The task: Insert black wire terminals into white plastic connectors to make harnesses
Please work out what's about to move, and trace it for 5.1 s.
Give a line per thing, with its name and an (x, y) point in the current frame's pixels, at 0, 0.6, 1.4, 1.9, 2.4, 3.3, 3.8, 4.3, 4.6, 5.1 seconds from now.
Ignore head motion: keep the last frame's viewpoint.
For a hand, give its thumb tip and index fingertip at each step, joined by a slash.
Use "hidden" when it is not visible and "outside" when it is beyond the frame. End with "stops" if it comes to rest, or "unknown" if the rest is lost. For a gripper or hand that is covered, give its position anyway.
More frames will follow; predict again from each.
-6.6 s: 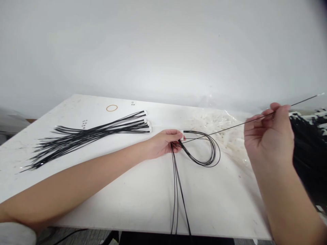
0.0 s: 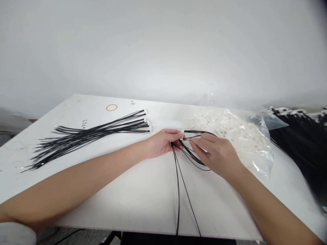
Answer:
black wire harness with white connectors: (194, 156) (192, 155) (183, 146) (184, 146) (197, 157) (196, 157) (195, 156) stops
right hand: (197, 143)/(192, 144) (195, 144)/(194, 148) (191, 147)/(188, 148) (185, 154)/(181, 159) (226, 129)/(229, 129) (210, 136)/(213, 141) (203, 144)/(207, 151) (200, 143)/(205, 152) (199, 143)/(203, 150) (194, 142)/(195, 145)

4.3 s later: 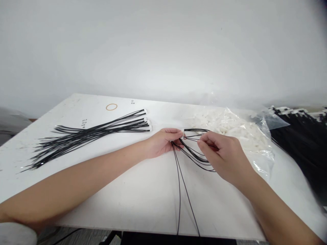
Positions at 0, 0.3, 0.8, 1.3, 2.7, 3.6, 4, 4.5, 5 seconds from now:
right hand: (201, 143)/(206, 152) (200, 142)/(204, 149) (194, 142)/(196, 145) (193, 142)/(195, 146) (203, 146)/(204, 146) (198, 146)/(197, 152) (195, 145)/(193, 151) (193, 145)/(193, 149) (193, 145)/(190, 148)

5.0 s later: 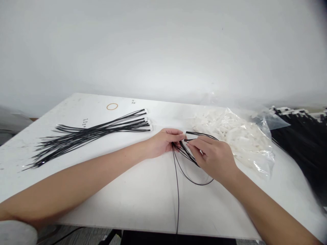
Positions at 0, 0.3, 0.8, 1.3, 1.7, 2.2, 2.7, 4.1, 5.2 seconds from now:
black wire harness with white connectors: (192, 157) (192, 157) (185, 146) (199, 158) (198, 159) (197, 159) (197, 160) (193, 159) (198, 157)
right hand: (194, 145)/(190, 148) (193, 145)/(191, 148) (182, 165)/(180, 168) (209, 138)/(207, 135) (299, 99)/(282, 101) (200, 143)/(210, 154) (200, 143)/(210, 153) (193, 142)/(194, 147) (202, 136)/(202, 131)

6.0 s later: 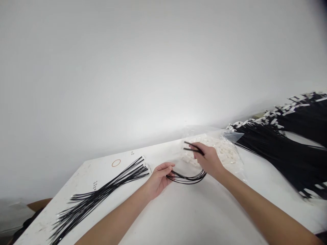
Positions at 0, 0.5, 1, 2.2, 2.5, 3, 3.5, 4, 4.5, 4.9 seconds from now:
black wire harness with white connectors: (193, 179) (196, 156) (195, 154) (270, 135) (286, 131) hidden hidden hidden hidden hidden
left hand: (172, 167)/(174, 166) (170, 165)/(170, 164) (165, 163)/(164, 162) (169, 163)/(166, 160) (169, 163)/(167, 160) (169, 164)/(167, 160) (171, 171)/(171, 165) (166, 171)/(162, 159) (149, 161)/(144, 160) (147, 163)/(144, 162)
right hand: (194, 150)/(190, 148) (227, 129)/(215, 129) (193, 144)/(189, 154) unknown

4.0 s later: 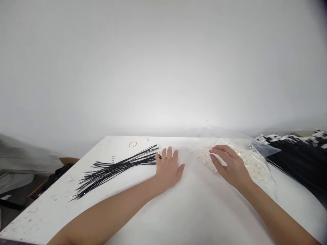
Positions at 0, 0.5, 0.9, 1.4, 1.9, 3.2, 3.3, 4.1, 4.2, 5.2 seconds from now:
black wire bundle with one white connector: hidden hidden hidden hidden (140, 155) (207, 163) (205, 171) (216, 213) (214, 214) (208, 205)
left hand: (182, 164)/(179, 151) (165, 150)/(160, 147) (162, 151)/(159, 149) (163, 147)/(159, 144) (171, 150)/(176, 144) (177, 171)/(194, 160) (181, 179)/(195, 168) (201, 167)/(200, 164) (200, 167)/(199, 165) (183, 147)/(181, 148)
right hand: (214, 157)/(210, 152) (215, 157)/(212, 154) (214, 157)/(212, 154) (215, 157)/(212, 155) (214, 158)/(211, 154) (250, 140)/(248, 139) (253, 138)/(251, 139) (200, 168)/(198, 161) (198, 171)/(196, 162) (214, 212)/(197, 195)

